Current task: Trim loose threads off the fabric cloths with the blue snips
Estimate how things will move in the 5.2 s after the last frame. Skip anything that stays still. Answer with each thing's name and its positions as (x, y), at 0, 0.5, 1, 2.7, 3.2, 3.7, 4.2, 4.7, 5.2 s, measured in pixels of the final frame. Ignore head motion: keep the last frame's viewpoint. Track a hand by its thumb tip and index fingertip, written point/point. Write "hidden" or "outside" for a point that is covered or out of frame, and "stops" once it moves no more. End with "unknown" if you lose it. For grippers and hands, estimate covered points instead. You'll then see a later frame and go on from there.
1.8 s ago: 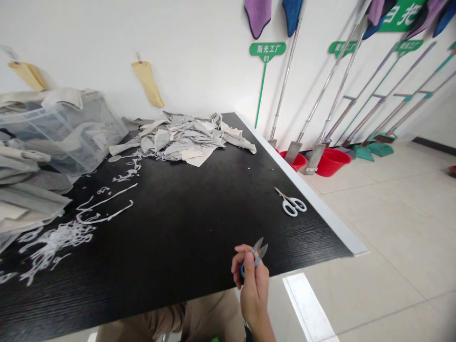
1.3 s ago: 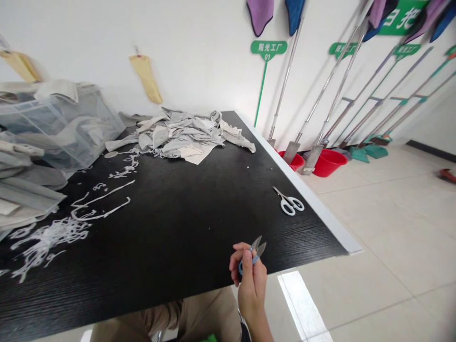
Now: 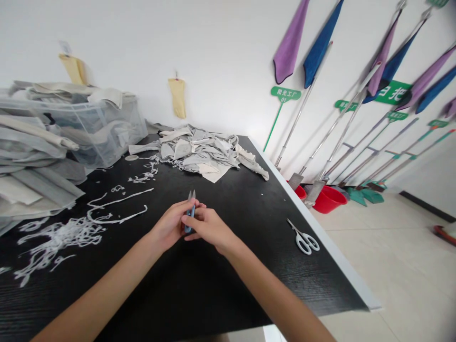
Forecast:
blue thread snips: (190, 213) (191, 219) (190, 215) (182, 212) (176, 226) (164, 253) (114, 200) (166, 133) (153, 95)
large gray fabric cloth: (218, 153) (218, 153) (216, 150) (249, 126) (214, 242) (243, 247) (226, 233) (221, 248) (199, 233)
left hand: (197, 202)/(199, 205) (197, 210)/(199, 220) (195, 207)/(199, 219) (191, 209)/(195, 204) (149, 260)/(181, 244) (196, 269)/(188, 237) (135, 204)/(136, 189) (174, 136)/(181, 138) (171, 100)/(175, 102)
right hand: (183, 216)/(185, 222) (223, 157)/(223, 149) (221, 142)/(220, 141) (264, 49)/(261, 60) (252, 118)/(247, 131) (293, 162)/(267, 164) (343, 216)/(320, 207) (274, 289)/(256, 290) (235, 250)/(228, 253)

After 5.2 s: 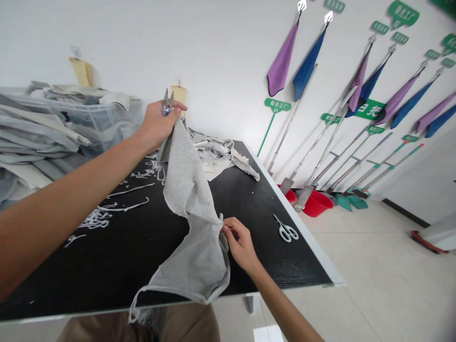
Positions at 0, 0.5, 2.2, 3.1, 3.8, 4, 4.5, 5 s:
blue thread snips: (167, 105) (140, 56) hidden (202, 249) (166, 244) (164, 243) (163, 228) (198, 198)
large gray fabric cloth: (196, 217) (189, 197) (197, 242) (208, 244) (191, 252) (190, 250) (193, 248) (196, 243)
white loose thread loop: (134, 309) (144, 300) hidden hidden (46, 308) stops
left hand: (181, 109)/(182, 109) (166, 62)/(165, 62) (192, 161)/(189, 158) (198, 252)/(212, 239) (164, 244)/(173, 230) (159, 243)/(170, 230) (166, 227)/(170, 221) (210, 201)/(208, 191)
right hand: (225, 226)/(220, 230) (213, 246)/(212, 224) (267, 268)/(273, 263) (269, 284)/(270, 282) (260, 285)/(255, 279) (258, 258)/(257, 251) (221, 219)/(220, 218) unknown

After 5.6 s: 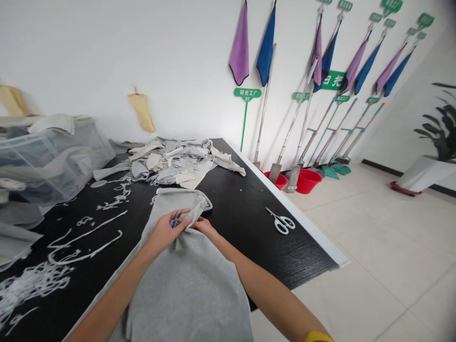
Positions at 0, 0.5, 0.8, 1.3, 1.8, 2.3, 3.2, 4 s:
blue thread snips: (175, 221) (179, 229) (174, 229) (165, 235) (154, 243) (141, 252) outside outside
large gray fabric cloth: (184, 271) (186, 275) (187, 272) (184, 283) (193, 271) (179, 280) (159, 287) (141, 307)
left hand: (190, 218)/(189, 211) (185, 229)/(186, 221) (178, 228)/(179, 220) (171, 230)/(174, 222) (179, 223)/(178, 212) (146, 250)/(158, 237) outside outside

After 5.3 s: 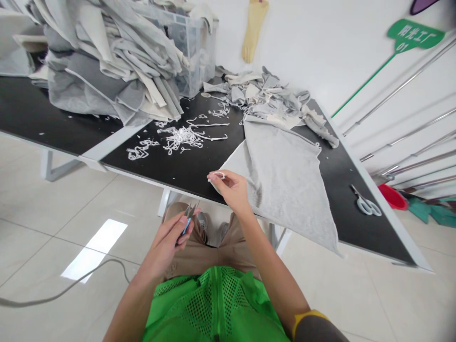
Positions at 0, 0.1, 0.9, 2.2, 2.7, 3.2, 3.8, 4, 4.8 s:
blue thread snips: (187, 220) (189, 201) (209, 177) (209, 178) (201, 183) (213, 178) (213, 176) (215, 176) (181, 185)
white loose thread loop: (217, 177) (218, 176) (229, 171) (236, 170) (234, 170) (235, 169) stops
left hand: (189, 215)/(198, 209) (191, 205)/(196, 199) (213, 180)/(217, 170) (214, 179)/(217, 177) (207, 184)/(210, 177) (214, 180)/(216, 176) (214, 179)/(215, 174) (214, 178)/(215, 174) (191, 184)/(192, 176)
right hand: (211, 176)/(209, 177) (214, 177)/(211, 176) (226, 172)/(225, 174) (233, 169)/(233, 171) (232, 171)/(232, 173) (233, 170)/(234, 172) stops

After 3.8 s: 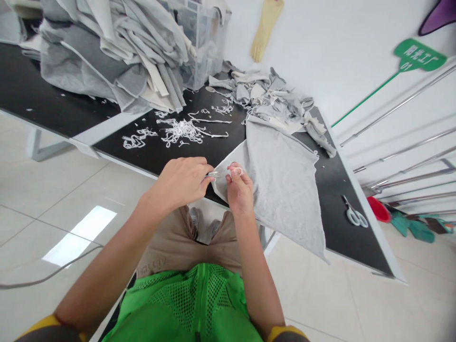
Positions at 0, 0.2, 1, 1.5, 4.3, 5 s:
blue thread snips: (211, 174) (212, 174) (177, 180) (165, 222) hidden hidden
large gray fabric cloth: (278, 179) (278, 178) (243, 189) stops
white loose thread loop: (236, 171) (236, 171) (237, 172) (228, 142) hidden hidden
left hand: (211, 177)/(213, 172) (212, 176)/(213, 172) (187, 181)/(189, 172) (173, 221)/(180, 209) unknown
right hand: (232, 170)/(231, 173) (232, 170)/(231, 173) (235, 170)/(233, 173) (220, 143)/(219, 147) (338, 174)/(334, 169) (325, 152)/(320, 153)

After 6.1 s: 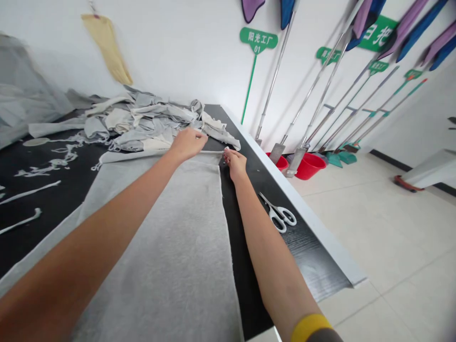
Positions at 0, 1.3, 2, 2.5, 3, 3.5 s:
blue thread snips: (199, 137) (217, 152) (222, 151) (223, 153) (219, 150) (215, 146)
left hand: (207, 138)/(204, 143) (219, 154)/(220, 148) (222, 155)/(222, 150) (222, 154)/(222, 150) (222, 154)/(221, 153) (216, 150)/(215, 146)

